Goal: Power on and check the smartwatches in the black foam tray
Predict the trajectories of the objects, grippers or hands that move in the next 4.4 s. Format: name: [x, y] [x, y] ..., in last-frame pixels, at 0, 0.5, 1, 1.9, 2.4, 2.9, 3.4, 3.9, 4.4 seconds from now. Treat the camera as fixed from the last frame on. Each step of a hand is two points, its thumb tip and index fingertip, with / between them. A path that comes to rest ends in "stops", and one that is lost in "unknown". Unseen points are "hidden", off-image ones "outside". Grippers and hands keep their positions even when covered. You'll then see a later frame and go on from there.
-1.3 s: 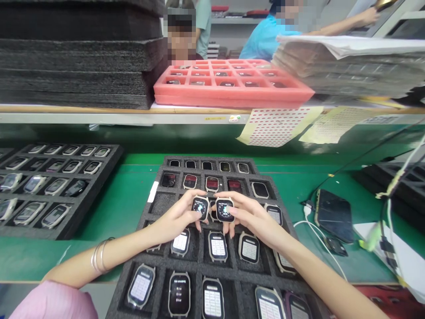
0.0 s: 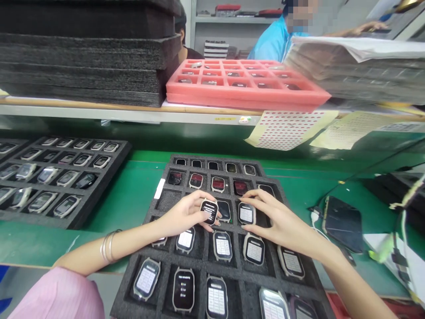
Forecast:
silver smartwatch: [209, 212] [207, 211] [198, 207] [167, 201] stops
silver smartwatch: [224, 211] [223, 212] [230, 205] [222, 206] [234, 208] [231, 208] [232, 209] stops
silver smartwatch: hidden hidden hidden [196, 206] [200, 191] [202, 201] [206, 205] [204, 206] [202, 203]
left hand: [214, 213]/[215, 202] [216, 212]/[214, 203] [208, 208]/[206, 199] [199, 204]/[197, 206] [209, 187]/[212, 189] [215, 205]/[215, 195] [217, 213]/[217, 199] [214, 212]/[216, 201] [212, 210]/[215, 197]
right hand: [245, 223]/[238, 200] [225, 212]/[217, 204] [223, 205]/[225, 204] [226, 202]/[214, 184] [237, 203]/[220, 187] [233, 206]/[220, 190] [232, 209]/[220, 189] stops

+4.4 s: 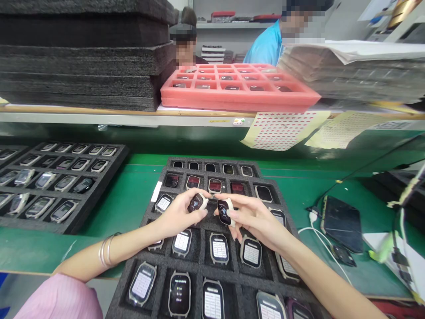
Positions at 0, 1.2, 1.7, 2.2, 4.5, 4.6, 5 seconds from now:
silver smartwatch: [225, 212] [224, 211] [231, 205] [229, 207] [237, 228] [236, 226] [228, 217]
right hand: [226, 211]/[213, 191] [228, 209]/[214, 190] [231, 200]/[220, 186] [227, 204]/[219, 186] [242, 238]/[217, 206] [242, 235]/[218, 206] [230, 217]/[216, 200]

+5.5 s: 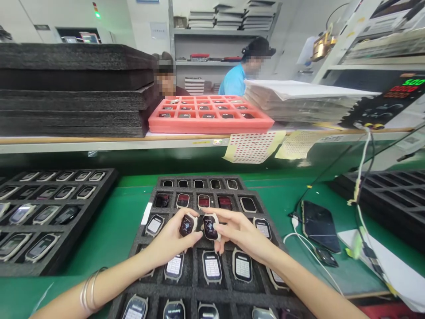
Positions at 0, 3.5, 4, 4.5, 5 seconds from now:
silver smartwatch: [211, 227] [222, 239] [215, 228] [213, 229] [212, 220]
silver smartwatch: [189, 225] [185, 237] [187, 229] [185, 229] [189, 222]
left hand: [201, 231]/[198, 217] [195, 238]/[191, 228] [191, 235]/[195, 223] [191, 234]/[194, 222] [190, 220]/[196, 209]
right hand: [213, 225]/[201, 209] [221, 248]/[203, 221] [215, 229]/[202, 210] [214, 230]/[202, 211] [214, 215]/[203, 204]

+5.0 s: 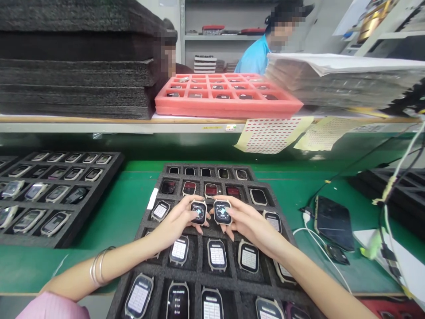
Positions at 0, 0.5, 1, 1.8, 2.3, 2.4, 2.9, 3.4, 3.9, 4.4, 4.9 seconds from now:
silver smartwatch: [222, 212] [226, 216] [223, 214] [221, 225] stops
silver smartwatch: [198, 212] [200, 214] [193, 203] [194, 206] [194, 205] [193, 206] [195, 228] [198, 214] stops
silver smartwatch: [258, 197] [258, 197] [258, 197] [260, 194] [260, 194] [258, 194] [284, 206] [229, 200] [230, 206] [229, 211] [229, 213]
left hand: [199, 210]/[205, 199] [198, 211]/[207, 202] [195, 205]/[199, 190] [201, 200]/[203, 194] [203, 216]/[202, 194] [204, 216]/[203, 195] [206, 230]/[199, 213] [218, 222]/[205, 202] [212, 219]/[210, 205] [207, 226]/[214, 211] [205, 224]/[212, 210]
right hand: [226, 207]/[213, 194] [226, 208]/[215, 195] [219, 230]/[214, 192] [255, 191]/[257, 192] [254, 193]/[256, 189] [254, 192]/[258, 192] [284, 199]/[279, 196] [245, 205]/[226, 184] [238, 204]/[223, 189] [233, 214]/[220, 196] [234, 216]/[221, 198]

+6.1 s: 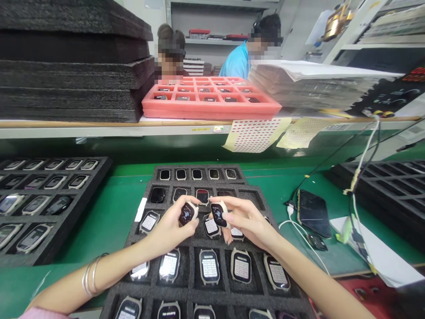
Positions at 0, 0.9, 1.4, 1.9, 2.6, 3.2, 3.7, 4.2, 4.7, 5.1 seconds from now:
silver smartwatch: [189, 213] [195, 212] [195, 213] [196, 217] [192, 213] [187, 214] [187, 218] [186, 219] [186, 216] [186, 215]
silver smartwatch: [219, 214] [220, 210] [224, 209] [249, 197] stops
dark smartwatch: [224, 196] [224, 196] [224, 196] [224, 196] [225, 197] [216, 205] [217, 211] [217, 213] stops
left hand: [197, 219]/[200, 204] [195, 209]/[202, 199] [198, 215]/[201, 201] [204, 216]/[203, 206] [204, 219]/[200, 201] [198, 218]/[197, 202] [196, 223]/[200, 207] stops
right hand: [222, 214]/[209, 199] [220, 206]/[210, 192] [221, 222]/[215, 190] [249, 201]/[247, 187] [222, 200]/[220, 195] [219, 206]/[210, 191] [222, 211]/[210, 198] [221, 214]/[208, 199] [218, 215]/[207, 201] [218, 217]/[207, 203]

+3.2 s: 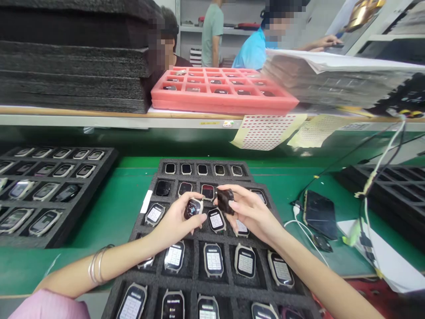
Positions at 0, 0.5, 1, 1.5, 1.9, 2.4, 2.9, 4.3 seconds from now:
silver smartwatch: [194, 209] [194, 212] [194, 213] [193, 211] [194, 210] [192, 209] [199, 209] [202, 211]
dark smartwatch: [225, 201] [227, 208] [227, 210] [226, 211] [226, 212] [228, 211] [223, 209] [236, 194]
left hand: [206, 213]/[204, 198] [204, 219]/[207, 203] [202, 220]/[206, 206] [201, 216]/[206, 202] [202, 217]/[206, 202] [200, 215]/[205, 202] [202, 207]/[207, 194] [208, 213]/[209, 199]
right hand: [229, 203]/[219, 187] [231, 208]/[220, 194] [230, 211]/[217, 195] [228, 211]/[215, 197] [228, 214]/[215, 199] [230, 212]/[217, 198] [226, 207]/[214, 195] [234, 201]/[230, 183]

